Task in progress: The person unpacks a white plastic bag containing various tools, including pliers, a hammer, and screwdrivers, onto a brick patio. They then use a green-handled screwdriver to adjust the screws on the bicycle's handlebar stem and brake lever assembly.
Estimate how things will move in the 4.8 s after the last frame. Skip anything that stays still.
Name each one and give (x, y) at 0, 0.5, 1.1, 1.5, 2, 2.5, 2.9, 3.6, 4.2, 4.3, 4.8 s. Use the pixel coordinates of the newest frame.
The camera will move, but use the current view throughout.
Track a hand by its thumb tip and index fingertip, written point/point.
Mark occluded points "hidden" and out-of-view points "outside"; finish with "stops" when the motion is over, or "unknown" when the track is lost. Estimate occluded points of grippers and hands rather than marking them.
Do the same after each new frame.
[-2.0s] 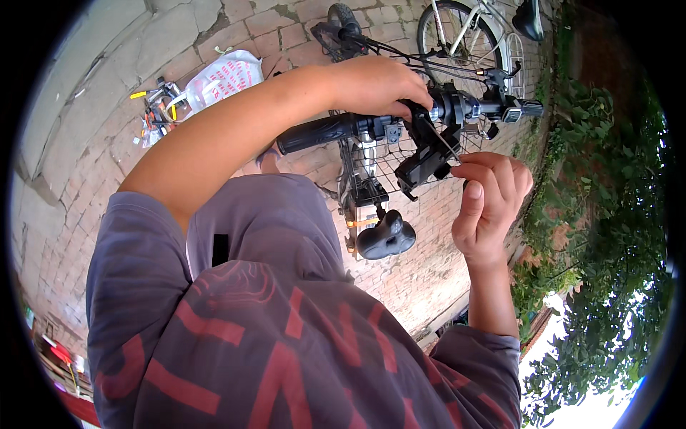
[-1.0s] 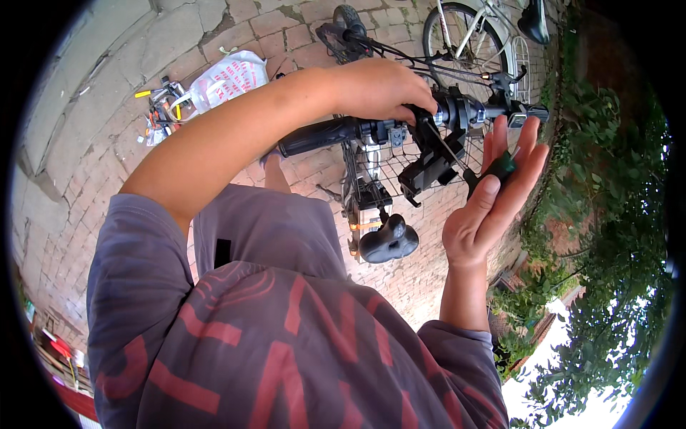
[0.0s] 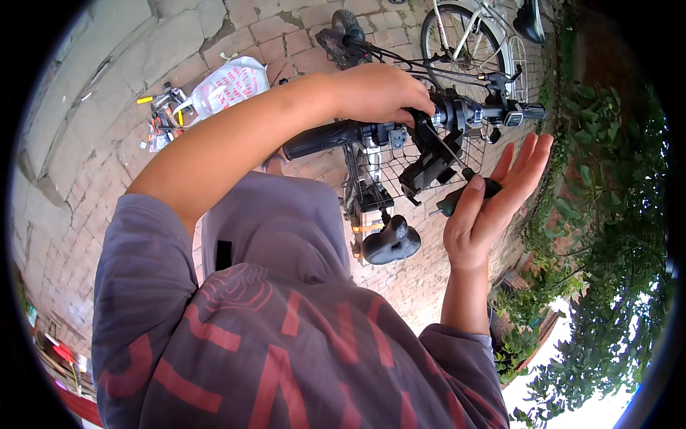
green-handled T-shaped hex screwdriver: (469, 188) (480, 185) (467, 188) (476, 179) (480, 129) (496, 125) (473, 146) (470, 147) (461, 150) (461, 147) (462, 152)
right hand: (479, 175)/(539, 140) (470, 165)/(520, 127) (456, 173)/(472, 179) (451, 170)/(481, 158) (484, 119)/(495, 87) (495, 122)/(513, 73) (492, 153)/(471, 111) (482, 162)/(479, 126) (468, 156)/(465, 135) (472, 157)/(469, 132) (475, 167)/(456, 147)

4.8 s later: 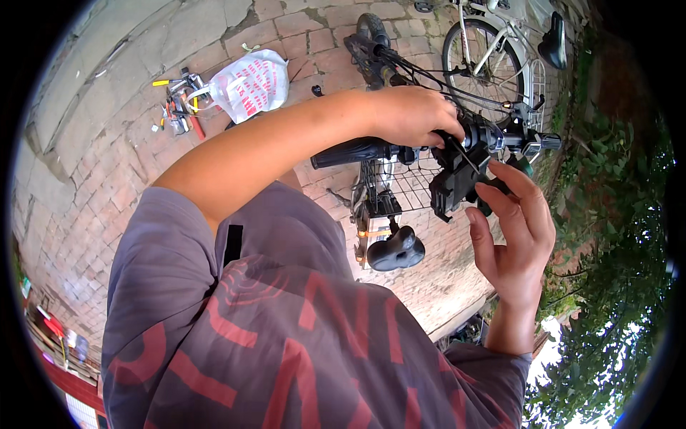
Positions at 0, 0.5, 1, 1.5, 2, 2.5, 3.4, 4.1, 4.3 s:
green-handled T-shaped hex screwdriver: (488, 188) (475, 196) (494, 183) (495, 179) (493, 184) (496, 182) (504, 181) stops
right hand: (496, 202)/(484, 183) (496, 207)/(484, 178) (501, 198)/(510, 168) (505, 194)/(506, 164) (514, 211)/(501, 182) (520, 203)/(511, 171) (518, 199)/(501, 177) (519, 194)/(504, 174) (515, 191)/(500, 166)

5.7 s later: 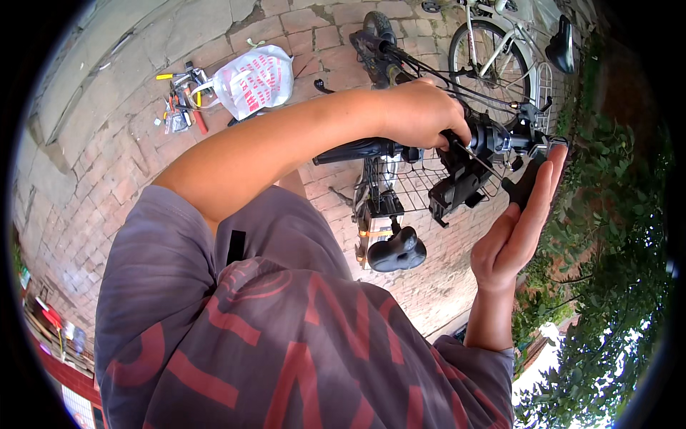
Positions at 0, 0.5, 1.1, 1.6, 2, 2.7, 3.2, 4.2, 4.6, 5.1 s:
green-handled T-shaped hex screwdriver: (518, 188) (495, 200) (507, 201) (516, 199) (524, 251) (450, 209) (442, 209) (428, 209) (444, 169) (409, 119)
black handlebar phone holder: (458, 186) (457, 185) (456, 185) (453, 185) (450, 186) (437, 190) (431, 181) (438, 185) (427, 179) (434, 183)
left hand: (442, 147)/(465, 142) (442, 145)/(465, 141) (440, 144)/(461, 138) (440, 143)/(461, 141) (436, 148)/(459, 146) (434, 151)/(455, 136) (444, 136)/(445, 130) (423, 145)/(450, 152) (417, 140)/(442, 143) (420, 145)/(447, 146)
right hand: (523, 199)/(541, 152) (496, 210)/(481, 193) (506, 212)/(499, 184) (517, 200)/(561, 164) (522, 250)/(527, 244) (452, 195)/(445, 179) (425, 185)/(430, 166) (440, 202)/(436, 186) (445, 170)/(450, 167) (414, 126)/(415, 127)

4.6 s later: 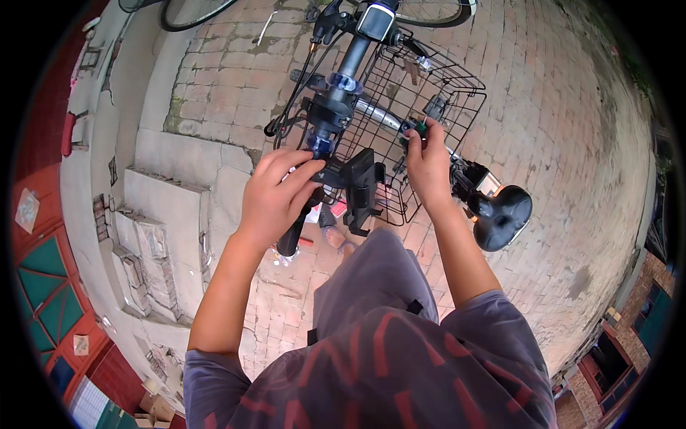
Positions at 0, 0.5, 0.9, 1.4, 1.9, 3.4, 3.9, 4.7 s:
green-handled T-shaped hex screwdriver: (418, 129) (379, 114) (353, 142) hidden hidden hidden hidden hidden
black handlebar phone holder: (358, 189) (363, 186) (360, 179) (354, 175) (360, 176) (363, 191) (357, 199) (373, 177)
left hand: (311, 181)/(320, 162) (316, 181)/(323, 159) (317, 178)/(325, 156) (325, 173)/(329, 152) (322, 172)/(316, 151) (315, 175)/(316, 152) (321, 164)/(321, 146) (327, 154)/(327, 133)
right hand: (415, 130)/(423, 119) (385, 115)/(392, 111) (366, 183)/(368, 176) (345, 171)/(350, 166) (349, 170)/(360, 149) (357, 163)/(375, 148) (335, 167)/(334, 157) (333, 139)/(329, 138)

